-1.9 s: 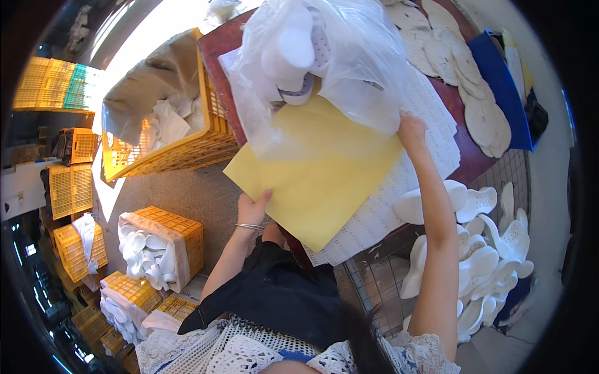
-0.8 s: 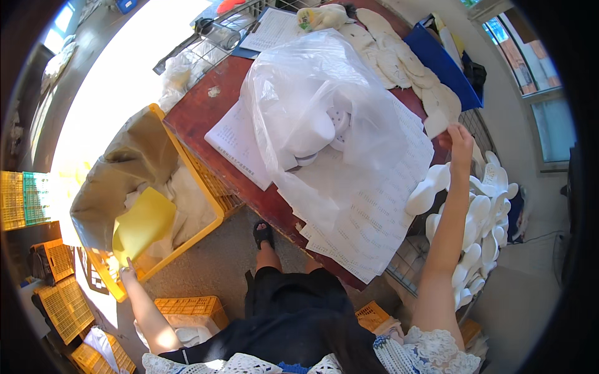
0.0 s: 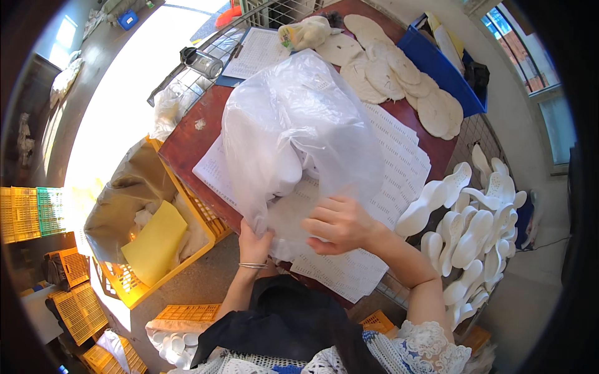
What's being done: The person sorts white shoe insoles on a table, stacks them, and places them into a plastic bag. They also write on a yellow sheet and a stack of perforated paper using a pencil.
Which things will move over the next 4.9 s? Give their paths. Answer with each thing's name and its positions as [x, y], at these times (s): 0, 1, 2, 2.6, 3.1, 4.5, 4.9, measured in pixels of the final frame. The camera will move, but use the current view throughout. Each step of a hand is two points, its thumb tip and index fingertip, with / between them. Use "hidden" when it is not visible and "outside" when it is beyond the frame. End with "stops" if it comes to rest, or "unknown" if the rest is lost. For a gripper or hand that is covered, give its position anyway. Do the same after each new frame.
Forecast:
clear plastic bag of white insoles: [299, 150] [292, 366] [317, 295] [289, 273] [287, 266] [371, 107] hidden
left hand: [273, 230]/[259, 216] outside [315, 316]/[317, 313] [339, 343]/[355, 329] [316, 322]/[339, 310] outside [119, 351]/[120, 353]
right hand: [332, 183]/[340, 165] outside/[237, 352] [336, 341]/[339, 341] [345, 334]/[336, 306] [340, 317]/[335, 313] [422, 336]/[434, 331] [414, 335]/[428, 324]

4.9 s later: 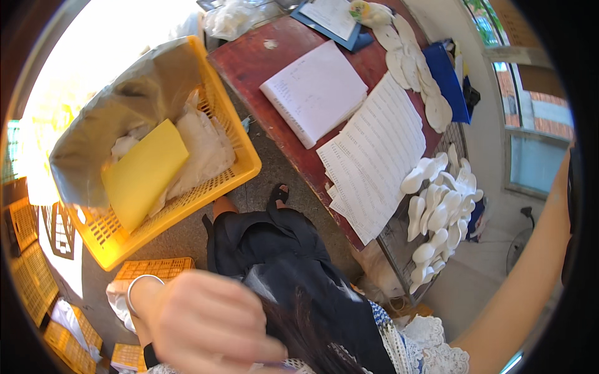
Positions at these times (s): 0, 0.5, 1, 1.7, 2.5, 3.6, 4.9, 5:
stack of perforated printed sheets: [373, 157] [363, 157] [363, 164] [352, 158] [364, 168] [364, 176] [373, 161] [373, 161]
red pencil with yellow end: hidden hidden hidden [403, 120] [415, 141] [402, 150] [361, 148] [362, 150]
left hand: [275, 347]/[306, 341] [379, 195]/[386, 175] [364, 219]/[370, 200] [347, 125]/[341, 116] [361, 150]/[361, 136] [358, 236]/[347, 225] [357, 200]/[351, 183] [357, 200]/[351, 183]

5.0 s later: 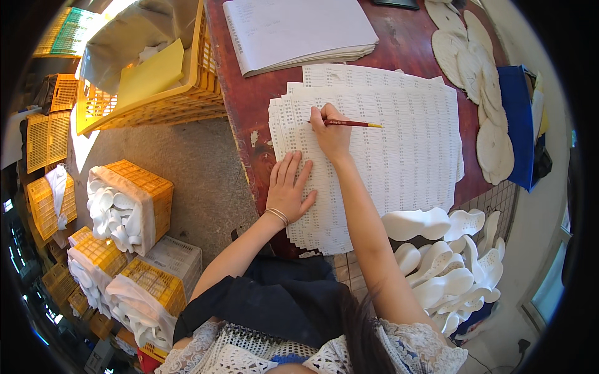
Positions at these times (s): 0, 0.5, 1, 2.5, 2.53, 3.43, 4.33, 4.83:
red pencil with yellow end: [346, 123] [345, 124] [343, 125] [383, 122] [381, 122] [381, 121] [397, 124] [402, 119]
right hand: [313, 109]/[320, 122] [314, 112]/[321, 125] [318, 110]/[326, 124] [355, 106]/[359, 120] [354, 106]/[359, 121] [355, 107]/[361, 120] [373, 106]/[375, 119] [381, 104]/[383, 117]

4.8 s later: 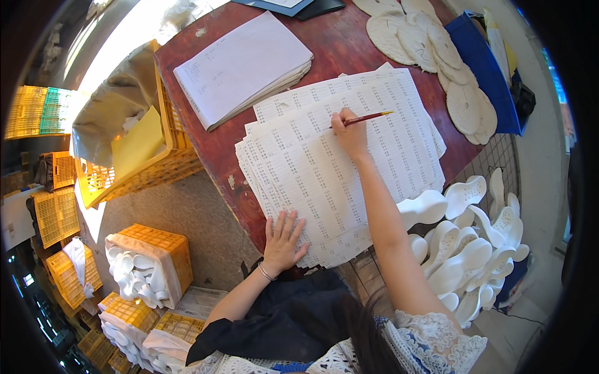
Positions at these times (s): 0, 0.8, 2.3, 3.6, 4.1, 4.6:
red pencil with yellow end: [361, 119] [374, 117] [388, 112] [403, 108] [416, 106] [416, 106]
right hand: [337, 113]/[343, 124] [348, 109]/[354, 121] [365, 104]/[369, 115] [380, 99]/[381, 109] [392, 95]/[392, 106] [394, 95]/[394, 106]

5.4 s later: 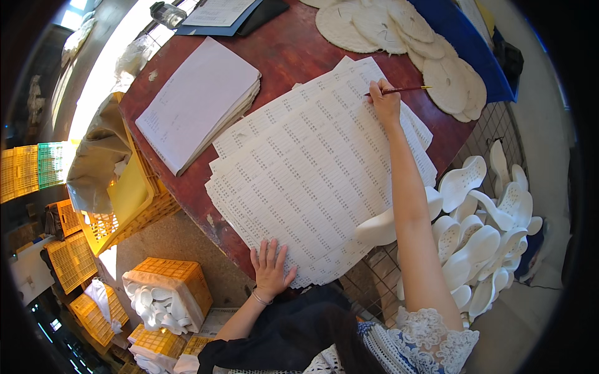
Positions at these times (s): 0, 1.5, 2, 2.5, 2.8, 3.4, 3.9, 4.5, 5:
red pencil with yellow end: [398, 91] [408, 86] [410, 86] [414, 85] [308, 194] [297, 198] [298, 200] [316, 185] [316, 184]
right hand: [373, 83]/[375, 96] [383, 78]/[385, 90] [385, 77]/[386, 89] [393, 75]/[393, 89] [274, 183]/[285, 187] [267, 193]/[278, 200] [266, 193]/[277, 200] [282, 179]/[294, 187] [284, 178]/[295, 187]

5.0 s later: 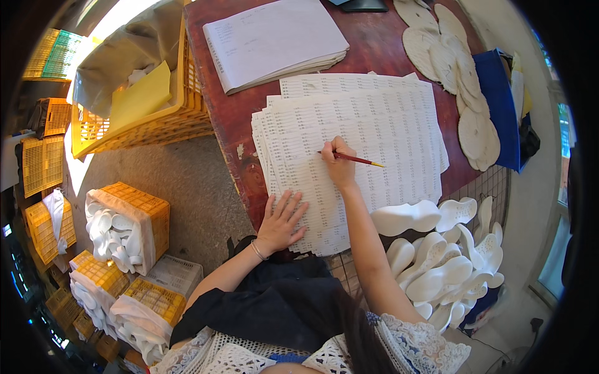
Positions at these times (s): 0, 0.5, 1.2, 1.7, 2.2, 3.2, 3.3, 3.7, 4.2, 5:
red pencil with yellow end: [352, 159] [360, 157] [367, 154] [367, 152] [379, 150] [397, 143] [396, 144] [398, 143] [398, 143] [411, 140]
right hand: [325, 142]/[331, 154] [335, 139]/[340, 151] [341, 138]/[347, 151] [344, 138]/[350, 150] [355, 135]/[359, 147] [375, 129]/[376, 142] [374, 129]/[376, 142] [376, 129]/[377, 142] [375, 130]/[379, 142] [392, 128]/[392, 140]

